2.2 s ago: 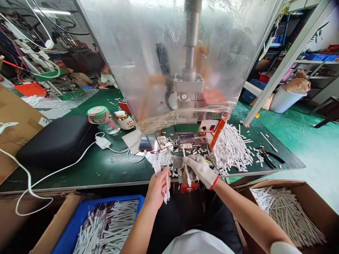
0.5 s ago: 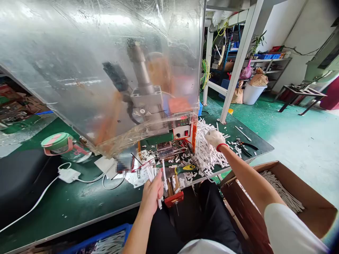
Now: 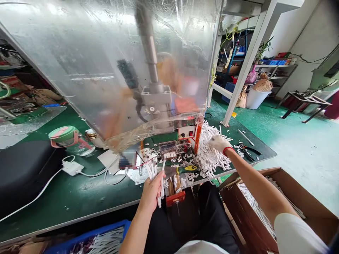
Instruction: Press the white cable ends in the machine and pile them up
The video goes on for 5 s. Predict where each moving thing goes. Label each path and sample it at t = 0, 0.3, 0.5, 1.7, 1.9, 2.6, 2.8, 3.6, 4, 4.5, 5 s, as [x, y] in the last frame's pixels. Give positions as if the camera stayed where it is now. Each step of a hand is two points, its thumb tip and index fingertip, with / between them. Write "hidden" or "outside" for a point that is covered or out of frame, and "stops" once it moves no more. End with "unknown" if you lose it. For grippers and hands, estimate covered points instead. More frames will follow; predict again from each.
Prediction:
bundle of white cables: [154, 181] [151, 190] [148, 194] [137, 205] [141, 205] [138, 202] [148, 193] [147, 192] [142, 200] [144, 203] [153, 200]
short white cable: [163, 178] [161, 185] [158, 188] [149, 198] [153, 198] hidden hidden hidden hidden hidden hidden
short white cable: hidden [218, 135] [214, 150] [166, 178] [164, 177] [166, 175] [166, 175] [155, 188] [151, 197] [152, 195] [165, 189]
short white cable: hidden hidden hidden hidden hidden [221, 134] [221, 135] [195, 173] [177, 170] [178, 173] [174, 173]
left hand: [164, 170]/[164, 178] [163, 181]/[163, 187] [159, 182]/[161, 190] [150, 192]/[153, 200] [155, 194]/[155, 204] [147, 184]/[138, 203] [155, 177]/[154, 185] [157, 180]/[157, 189] [153, 186]/[154, 196] [155, 186]/[156, 196] [166, 195]/[160, 205]
right hand: [210, 136]/[210, 136] [216, 130]/[216, 131] [209, 146]/[207, 144] [162, 162]/[165, 169] [165, 173]/[171, 175] [215, 139]/[219, 144] [216, 138]/[219, 139] [189, 165]/[192, 171] [173, 165]/[177, 171] [173, 164]/[177, 170] [172, 164]/[178, 174]

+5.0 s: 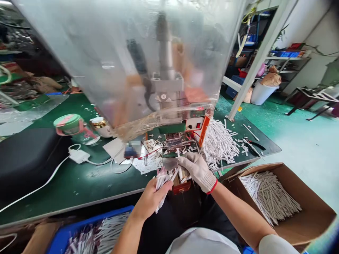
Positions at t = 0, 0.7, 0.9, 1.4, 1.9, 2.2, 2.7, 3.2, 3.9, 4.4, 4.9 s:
bundle of white cables: [161, 188] [173, 169] [172, 164] [158, 179] [152, 186] [150, 186] [160, 182] [155, 173] [172, 162] [156, 177] [149, 183]
short white cable: [180, 164] [182, 166] [180, 165] [167, 174] [162, 182] [161, 183] [168, 176] hidden hidden hidden hidden
short white cable: hidden hidden [224, 156] [198, 161] [180, 163] [181, 165] [179, 164] [181, 163] [180, 163] [166, 173] [160, 179]
short white cable: hidden hidden hidden hidden hidden hidden hidden hidden hidden [222, 157] [180, 164]
left hand: [174, 185]/[168, 194] [180, 162]/[178, 170] [181, 157]/[180, 165] [168, 169]/[168, 177] [163, 176]/[164, 184] [162, 175]/[163, 185] [172, 175]/[168, 188] [163, 169]/[156, 185] [180, 159]/[177, 166] [167, 169]/[163, 180] [161, 175]/[158, 187]
right hand: [179, 156]/[185, 165] [222, 156]/[225, 158] [225, 155]/[225, 156] [196, 158]/[199, 163] [177, 154]/[182, 160] [177, 152]/[181, 158] [172, 161]/[178, 165] [249, 133]/[249, 135] unknown

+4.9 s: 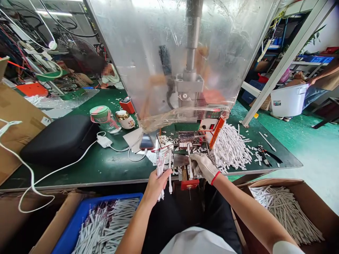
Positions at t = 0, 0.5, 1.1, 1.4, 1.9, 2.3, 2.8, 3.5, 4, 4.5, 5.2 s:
bundle of white cables: [160, 174] [160, 174] [174, 173] [168, 171] [183, 158] [170, 166] [160, 172] [173, 169] [174, 165] [177, 164] [163, 174]
short white cable: [170, 172] [170, 174] [182, 170] hidden hidden hidden hidden hidden hidden hidden hidden
short white cable: [190, 162] [190, 163] [190, 161] [191, 161] [190, 161] [180, 162] [169, 167] hidden hidden hidden hidden
short white cable: hidden hidden hidden hidden hidden [217, 161] [190, 161] [189, 162] [190, 161] [184, 160] [171, 170]
short white cable: hidden hidden hidden hidden hidden hidden hidden hidden hidden [237, 136] [191, 161]
left hand: [171, 169]/[167, 179] [171, 169]/[170, 178] [181, 173]/[172, 181] [177, 163]/[175, 170] [190, 157]/[188, 163] [183, 161]/[176, 168] [172, 164]/[168, 172] [184, 168]/[177, 180] [185, 161]/[180, 170] [185, 158]/[183, 167] [172, 167]/[170, 177]
right hand: [190, 156]/[192, 160] [189, 154]/[193, 157] [201, 146]/[204, 154] [215, 159]/[215, 155] [231, 137]/[235, 138] [215, 151]/[214, 156] [188, 154]/[192, 160] [185, 155]/[189, 161] [229, 141]/[230, 142] [241, 129]/[241, 129] [189, 153]/[194, 157]

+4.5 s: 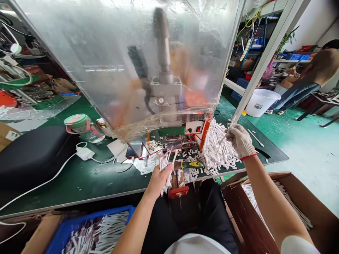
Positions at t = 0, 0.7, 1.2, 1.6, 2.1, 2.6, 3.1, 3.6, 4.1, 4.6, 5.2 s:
bundle of white cables: [165, 171] [149, 184] [155, 180] [164, 178] [164, 172] [162, 172] [146, 184] [149, 183] [157, 183] [170, 165] [153, 177]
short white cable: [172, 167] [158, 179] [167, 174] hidden hidden hidden hidden hidden hidden hidden hidden
short white cable: [226, 135] [181, 166] [179, 167] [178, 167] [178, 168] [170, 170] [155, 181] [160, 178] [170, 174] hidden hidden
short white cable: hidden hidden hidden hidden hidden [205, 162] [180, 166] [179, 168] [179, 167] [179, 166] [162, 172]
left hand: [173, 164]/[172, 173] [158, 176]/[158, 186] [167, 176]/[162, 188] [175, 175]/[168, 184] [174, 168]/[171, 176] [172, 166]/[167, 178] [156, 177]/[156, 186] [162, 177]/[161, 190] [168, 178]/[162, 188] [179, 164]/[176, 171] [164, 171]/[161, 181]
right hand: [228, 129]/[229, 128] [178, 158]/[183, 161] [176, 156]/[182, 160] [181, 155]/[186, 164] unknown

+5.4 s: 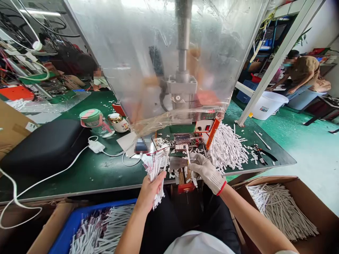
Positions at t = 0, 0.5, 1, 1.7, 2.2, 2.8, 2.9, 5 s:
bundle of white cables: [156, 179] [153, 181] [157, 180] [173, 171] [175, 165] [165, 171] [160, 173] [174, 171]
short white cable: [190, 165] [186, 163] [188, 164] [186, 163] [186, 163] [173, 167] [169, 170] hidden
short white cable: hidden hidden hidden hidden hidden [197, 168] [190, 166] [182, 163]
left hand: [166, 170]/[163, 180] [164, 172]/[162, 186] [169, 173]/[167, 186] [183, 171]/[172, 183] [184, 162]/[180, 175] [173, 164]/[171, 174] [169, 168]/[168, 177] [182, 165]/[177, 174]
right hand: [188, 165]/[189, 158] [183, 155]/[187, 161] [184, 153]/[187, 158] [190, 151]/[194, 160] [220, 145]/[222, 146] [192, 155]/[196, 160] [185, 154]/[191, 159] unknown

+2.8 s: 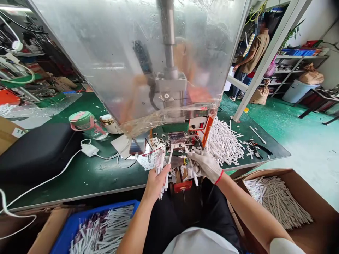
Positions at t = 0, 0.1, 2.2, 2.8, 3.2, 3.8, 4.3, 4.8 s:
bundle of white cables: [160, 171] [155, 174] [170, 171] [151, 186] [149, 188] [157, 181] [170, 173] [172, 167]
short white cable: [192, 167] [186, 165] [178, 163] [162, 176] [159, 180] [170, 173] hidden hidden
left hand: [169, 164]/[167, 174] [164, 168]/[164, 177] [177, 165]/[173, 173] [162, 174]/[163, 184] [159, 176]/[161, 186] [168, 176]/[165, 186] [178, 175]/[170, 187] [180, 162]/[178, 167]

